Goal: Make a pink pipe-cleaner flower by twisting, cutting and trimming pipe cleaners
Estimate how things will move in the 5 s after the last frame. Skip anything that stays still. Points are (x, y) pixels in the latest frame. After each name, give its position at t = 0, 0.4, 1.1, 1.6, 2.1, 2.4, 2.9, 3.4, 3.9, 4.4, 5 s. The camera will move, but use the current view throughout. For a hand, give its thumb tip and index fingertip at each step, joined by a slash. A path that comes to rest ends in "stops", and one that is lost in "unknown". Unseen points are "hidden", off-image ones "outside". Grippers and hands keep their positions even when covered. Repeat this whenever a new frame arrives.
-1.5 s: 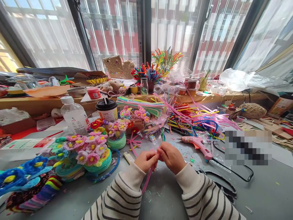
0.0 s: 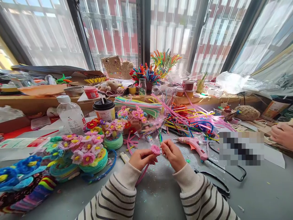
pink pipe-cleaner flower: (155, 150) (152, 148) (152, 146) (149, 142) (148, 144) (144, 143) (147, 145) (152, 145) (150, 144) stops
left hand: (157, 155)/(159, 157) (156, 151)/(157, 154) (155, 151)/(157, 154) (151, 148)/(154, 146) (151, 148)/(153, 145) (147, 148)/(151, 148) (150, 145)/(151, 141) (152, 148)/(151, 143) (150, 147)/(149, 144) (151, 148)/(149, 145) (150, 146)/(147, 141)
right hand: (163, 144)/(161, 149) (203, 152)/(199, 146) (203, 157)/(197, 151) (165, 152)/(164, 159) (150, 159)/(144, 166) (151, 161)/(148, 163) (162, 148)/(161, 140) (156, 148)/(153, 146) (153, 146)/(149, 144) (154, 147)/(150, 143) (153, 147)/(151, 143)

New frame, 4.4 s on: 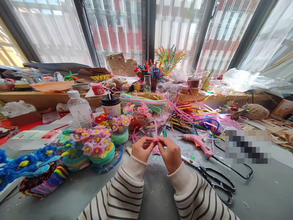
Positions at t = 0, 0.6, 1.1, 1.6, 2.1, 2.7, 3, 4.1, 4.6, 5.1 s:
left hand: (157, 143)/(155, 141) (156, 141)/(153, 136) (159, 145)/(157, 136) (159, 145)/(158, 137) (160, 147)/(160, 139) (161, 147)/(161, 142) (161, 147)/(161, 142) (160, 146)/(161, 141) (159, 146)/(160, 140) (160, 146)/(160, 138)
right hand: (159, 143)/(156, 139) (159, 142)/(157, 138) (162, 140)/(160, 141) (164, 144)/(161, 137) (164, 144)/(160, 140) (163, 146)/(161, 143) (164, 146)/(161, 141) (165, 145)/(161, 142) (164, 146)/(161, 142) (166, 144)/(162, 138)

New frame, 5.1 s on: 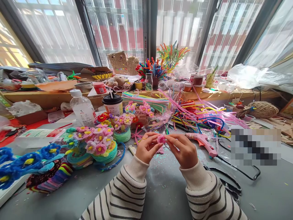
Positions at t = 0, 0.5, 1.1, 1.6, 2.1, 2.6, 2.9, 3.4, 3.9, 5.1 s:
right hand: (169, 142)/(165, 136) (167, 142)/(165, 139) (167, 144)/(165, 142) (168, 145)/(165, 143) (168, 146)/(165, 145) (169, 143)/(167, 143) (168, 143)/(164, 143) (165, 144)/(163, 144) (162, 142)/(162, 146) (166, 146)/(162, 144)

